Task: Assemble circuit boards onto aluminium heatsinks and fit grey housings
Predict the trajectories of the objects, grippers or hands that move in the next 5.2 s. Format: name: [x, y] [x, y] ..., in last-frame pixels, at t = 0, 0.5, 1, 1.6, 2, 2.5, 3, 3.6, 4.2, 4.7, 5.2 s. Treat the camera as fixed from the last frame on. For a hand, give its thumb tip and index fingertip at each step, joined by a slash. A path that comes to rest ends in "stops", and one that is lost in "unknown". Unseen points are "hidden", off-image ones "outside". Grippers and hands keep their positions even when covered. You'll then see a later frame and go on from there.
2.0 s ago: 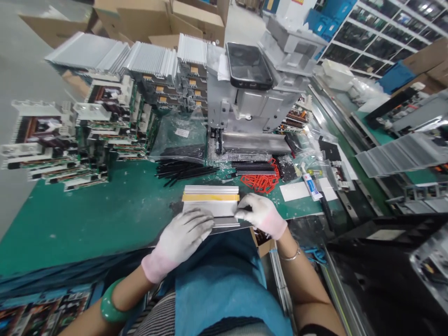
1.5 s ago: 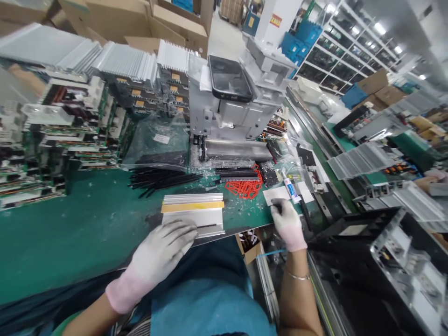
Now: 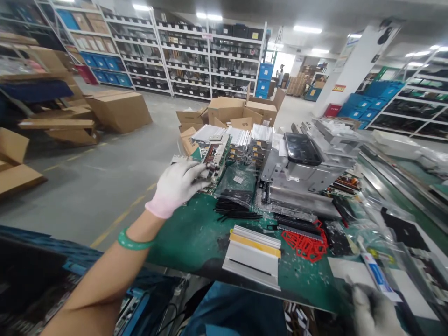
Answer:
circuit board with white terminals: [216, 161] [285, 251] [282, 250] [266, 259] [262, 261] [263, 264] [263, 269] [264, 265] stops
left hand: [208, 182]/[206, 171] [264, 272]/[266, 258] [265, 271]/[264, 255] [237, 267]/[248, 254] [230, 259]/[246, 258] [231, 265]/[245, 263] [231, 270]/[245, 269] [229, 265]/[243, 266] [231, 260]/[245, 263] [233, 258]/[247, 260] [231, 257]/[249, 259]

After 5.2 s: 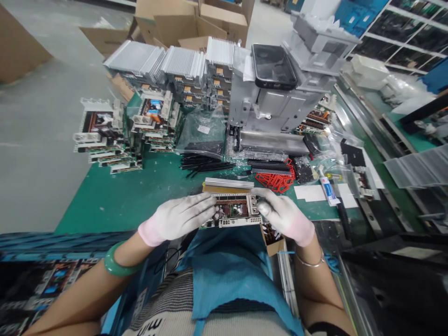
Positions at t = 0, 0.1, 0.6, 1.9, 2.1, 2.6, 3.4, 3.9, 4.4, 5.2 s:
left hand: [197, 212]/[217, 209] [197, 212]/[216, 209] [199, 213]/[214, 209] [191, 213]/[192, 192] [206, 239]/[205, 198] [212, 223]/[210, 198] [211, 220]/[210, 204] [225, 222]/[229, 195] [239, 225]/[236, 201] [236, 233]/[236, 207]
right hand: [258, 205]/[251, 193] [255, 208]/[251, 193] [248, 214]/[250, 193] [253, 210]/[252, 197] [249, 205]/[249, 194] [247, 203]/[247, 191] [245, 222]/[248, 193] [241, 223]/[246, 192] [274, 174]/[272, 170] [282, 184]/[281, 179]

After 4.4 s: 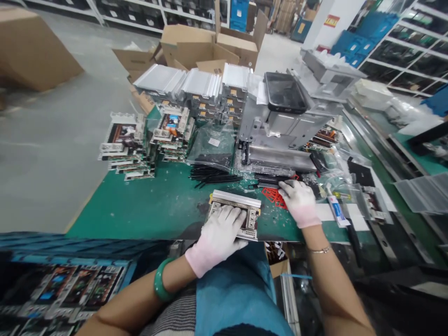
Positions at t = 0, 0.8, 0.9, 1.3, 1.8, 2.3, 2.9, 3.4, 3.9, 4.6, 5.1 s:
aluminium heatsink with yellow tape: [235, 203] [234, 208] [233, 211] [233, 211] [233, 210] [234, 211] [233, 210] [232, 217] [307, 167] [291, 153] [269, 151]
circuit board with white terminals: [234, 219] [233, 226] [231, 229] [230, 229] [230, 228] [233, 231] [232, 228] [228, 234] [302, 180] [290, 161] [269, 160]
flat black plastic strip: [281, 185] [279, 192] [276, 205] [269, 221] [261, 217] [265, 218] hidden hidden hidden hidden hidden
left hand: [245, 241]/[243, 215] [242, 249]/[242, 221] [241, 249]/[241, 222] [241, 247]/[242, 223] [243, 246]/[243, 222] [243, 251]/[242, 223] [240, 249]/[242, 222] [242, 258]/[243, 232] [321, 203]/[315, 183] [309, 169]/[299, 158] [284, 167]/[273, 156]
right hand: [281, 189]/[280, 184] [291, 200]/[289, 195] [288, 213]/[286, 210] [286, 227]/[280, 226] [270, 219]/[269, 214] [272, 218]/[275, 219] [258, 255]/[259, 263] [247, 253]/[240, 241] [324, 190]/[313, 191] [314, 171]/[312, 171] [301, 177]/[301, 172]

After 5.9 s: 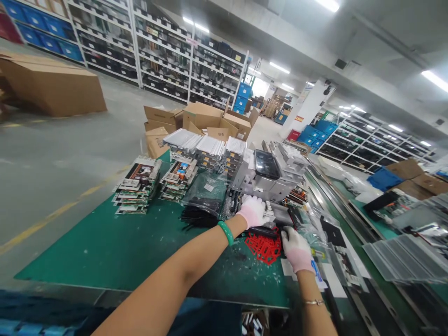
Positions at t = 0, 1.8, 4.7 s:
aluminium heatsink with yellow tape: [258, 202] [222, 258] [237, 256]
circuit board with white terminals: [258, 210] [216, 275] [232, 276]

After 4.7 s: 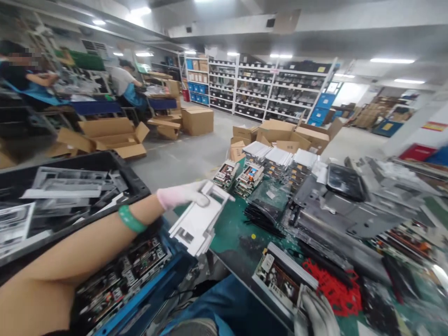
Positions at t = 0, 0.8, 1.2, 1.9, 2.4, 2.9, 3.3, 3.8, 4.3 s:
aluminium heatsink with yellow tape: [289, 268] [289, 272] [289, 269] [293, 265] [293, 265] [293, 262] [287, 260] [285, 259] [292, 266]
stack of grey housings: [201, 219] [214, 218] [211, 210] stops
grey housing cover: hidden hidden hidden [243, 229] [288, 274] [290, 273] [285, 271] [287, 273] [292, 278]
left hand: [208, 206]/[218, 196] [209, 242]/[199, 204] [199, 223]/[202, 190] [232, 242]/[234, 212] [269, 284]/[283, 248] [273, 293]/[284, 248] [267, 284]/[278, 244] [265, 279]/[277, 244] [272, 292]/[294, 269]
right hand: [295, 313]/[300, 293] [295, 311]/[300, 294] [297, 310]/[302, 296] [324, 333]/[330, 317] outside [293, 292]/[315, 267] [290, 291]/[309, 265] [289, 291]/[307, 266] [293, 293]/[308, 265]

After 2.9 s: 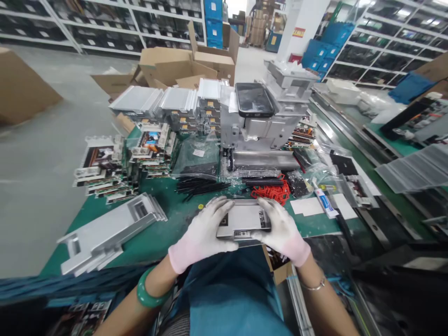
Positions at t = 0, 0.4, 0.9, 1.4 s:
left hand: [236, 246]/[230, 202] [228, 244]/[224, 202] [226, 240]/[223, 202] [236, 242]/[244, 212]

